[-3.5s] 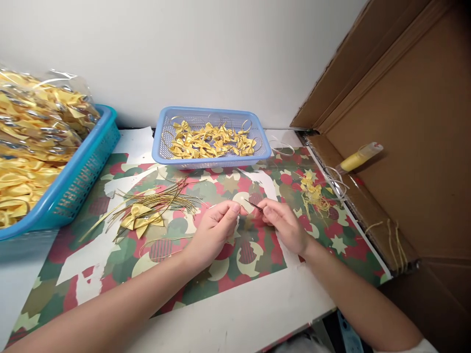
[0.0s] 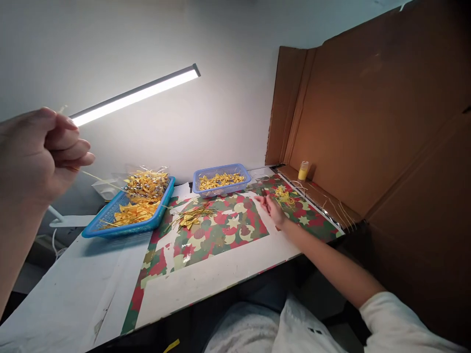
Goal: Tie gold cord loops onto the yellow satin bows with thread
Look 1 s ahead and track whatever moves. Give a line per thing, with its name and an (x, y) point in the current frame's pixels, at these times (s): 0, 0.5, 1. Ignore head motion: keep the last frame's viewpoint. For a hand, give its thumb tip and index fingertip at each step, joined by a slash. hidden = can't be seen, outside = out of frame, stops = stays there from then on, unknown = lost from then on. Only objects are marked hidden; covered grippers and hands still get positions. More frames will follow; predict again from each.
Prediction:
small dark thread snips: (263, 197) (277, 195) (265, 193)
right hand: (262, 192)/(257, 204) (276, 189)/(272, 200) (255, 186)/(254, 185)

